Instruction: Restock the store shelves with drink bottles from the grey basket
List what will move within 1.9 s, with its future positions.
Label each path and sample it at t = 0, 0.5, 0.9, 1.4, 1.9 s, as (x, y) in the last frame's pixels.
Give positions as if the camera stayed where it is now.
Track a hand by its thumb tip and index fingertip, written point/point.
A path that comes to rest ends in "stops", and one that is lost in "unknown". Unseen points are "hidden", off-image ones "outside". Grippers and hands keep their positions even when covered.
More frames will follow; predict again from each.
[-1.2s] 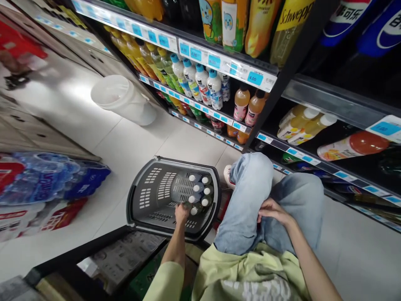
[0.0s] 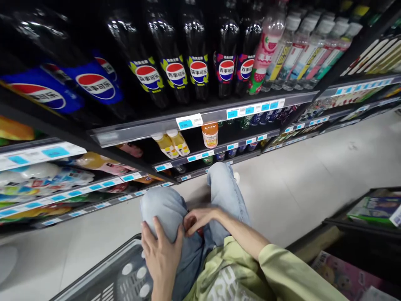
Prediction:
left hand: (180, 225)/(154, 216) (180, 223)/(151, 216) (175, 227)/(143, 222) (168, 230)/(138, 224) (167, 231)/(144, 224)
right hand: (184, 242)/(187, 232) (181, 227)/(186, 219) (224, 157)/(226, 153) unknown

